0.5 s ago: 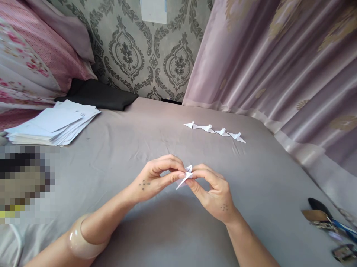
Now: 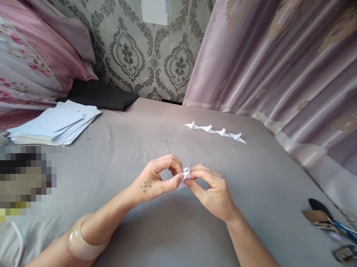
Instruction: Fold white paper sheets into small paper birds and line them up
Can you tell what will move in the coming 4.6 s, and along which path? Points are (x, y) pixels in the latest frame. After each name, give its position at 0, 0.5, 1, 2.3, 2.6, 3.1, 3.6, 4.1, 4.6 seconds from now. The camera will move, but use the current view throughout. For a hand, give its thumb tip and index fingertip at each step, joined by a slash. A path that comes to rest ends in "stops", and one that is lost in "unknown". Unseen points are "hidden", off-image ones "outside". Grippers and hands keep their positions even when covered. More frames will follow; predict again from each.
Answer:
partly folded white paper bird: (185, 176) (186, 177) (187, 175) (182, 169) (185, 168) (189, 170) (189, 170) (187, 170) (185, 170)
left hand: (183, 176)/(182, 180) (185, 178)/(184, 182) (186, 175)/(185, 176) (181, 163)/(180, 164) (184, 167)/(183, 165) (188, 173)/(189, 169) (187, 174)/(191, 171) (185, 174)/(188, 171) (181, 164)/(181, 164)
right hand: (187, 182)/(188, 185) (187, 182)/(188, 186) (190, 180)/(190, 184) (187, 176)/(190, 165) (190, 177)/(192, 170) (194, 173)/(191, 171) (195, 173)/(192, 172) (191, 175)/(189, 174) (190, 177)/(192, 168)

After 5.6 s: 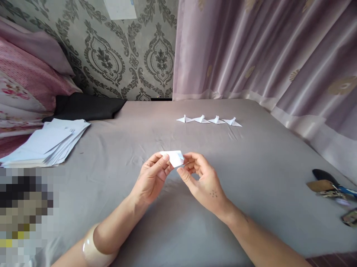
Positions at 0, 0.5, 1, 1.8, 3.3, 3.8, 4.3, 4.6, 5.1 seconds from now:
partly folded white paper bird: (175, 159) (183, 161) (183, 162) (181, 161) (179, 164) (179, 173) (181, 175) (181, 175) (177, 173)
left hand: (169, 155)/(169, 157) (180, 171)/(176, 159) (179, 169)/(180, 169) (177, 168)/(182, 164) (176, 170)/(180, 168) (177, 171)/(178, 172) (178, 173)/(181, 174) (179, 173)/(181, 174) (173, 168)/(172, 171)
right hand: (180, 170)/(183, 159) (188, 168)/(188, 167) (188, 166)/(188, 165) (187, 167)/(181, 165) (186, 169)/(180, 171) (185, 170)/(182, 175) (187, 170)/(186, 175) (187, 172)/(186, 178) (179, 174)/(179, 169)

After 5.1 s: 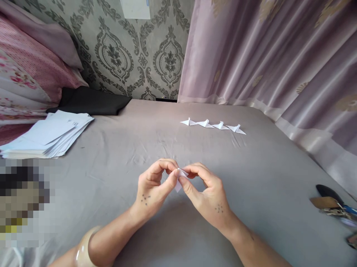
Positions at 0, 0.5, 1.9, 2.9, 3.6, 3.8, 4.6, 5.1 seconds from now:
partly folded white paper bird: (181, 177) (183, 177) (179, 171) (175, 183) (179, 165) (182, 164) (188, 183) (182, 165)
left hand: (178, 172)/(176, 175) (182, 171)/(184, 171) (181, 164)/(179, 170) (183, 171)/(178, 166) (182, 169)/(183, 172) (181, 170)/(183, 175) (187, 181)/(187, 187) (181, 169)/(185, 172)
right hand: (183, 179)/(183, 174) (185, 177)/(185, 177) (184, 167)/(180, 169) (177, 176)/(176, 173) (177, 174)/(178, 169) (181, 170)/(182, 161) (188, 170)/(187, 172) (182, 175)/(182, 170)

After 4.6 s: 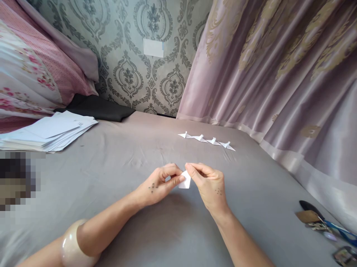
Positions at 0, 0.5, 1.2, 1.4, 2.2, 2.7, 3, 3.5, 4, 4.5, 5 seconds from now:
partly folded white paper bird: (185, 179) (180, 163) (176, 163) (177, 166) (182, 168) (182, 169) (182, 169) (180, 168) (181, 181) (181, 168) (181, 167)
left hand: (184, 177)/(183, 185) (180, 165)/(183, 170) (180, 165)/(182, 168) (181, 166)/(183, 171) (180, 173)/(184, 175) (182, 174)/(186, 178) (181, 174)/(185, 178) (183, 172)/(185, 175) (186, 174)/(186, 183) (184, 171)/(189, 175) (180, 173)/(182, 160)
right hand: (186, 167)/(184, 170) (180, 171)/(180, 168) (179, 177)/(174, 175) (186, 170)/(184, 169) (183, 171)/(184, 174) (183, 173)/(185, 175) (182, 172)/(184, 172) (184, 174)/(180, 174) (188, 170)/(183, 172) (186, 173)/(183, 173) (185, 173)/(182, 171)

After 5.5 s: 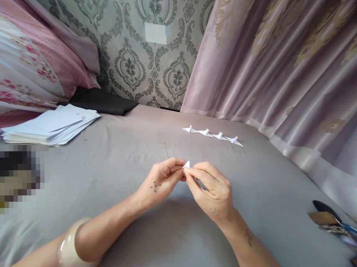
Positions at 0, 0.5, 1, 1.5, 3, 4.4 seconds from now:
partly folded white paper bird: (187, 165) (186, 168) (188, 173) (182, 160) (186, 165) (183, 163)
left hand: (190, 171)/(191, 170) (192, 170)/(194, 171) (191, 169)/(194, 173) (181, 157)/(184, 156) (183, 159)/(188, 156) (184, 160)/(186, 162)
right hand: (191, 173)/(184, 174) (188, 170)/(185, 166) (195, 161)/(190, 167) (187, 166)/(188, 169) (192, 162)/(187, 164) (188, 167)/(186, 170)

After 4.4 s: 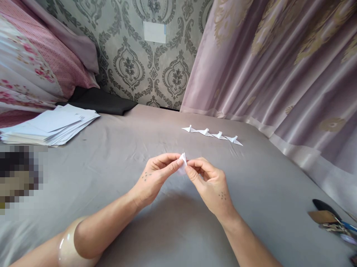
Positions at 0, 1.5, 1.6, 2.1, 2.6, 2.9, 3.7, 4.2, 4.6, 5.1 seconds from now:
right hand: (188, 167)/(186, 170) (188, 164)/(189, 165) (188, 163)/(190, 165) (186, 166)/(185, 164) (189, 161)/(189, 160) (189, 164)/(189, 159) (193, 159)/(189, 162) (190, 164)/(191, 166) (191, 163)/(189, 164) (192, 165)/(190, 169)

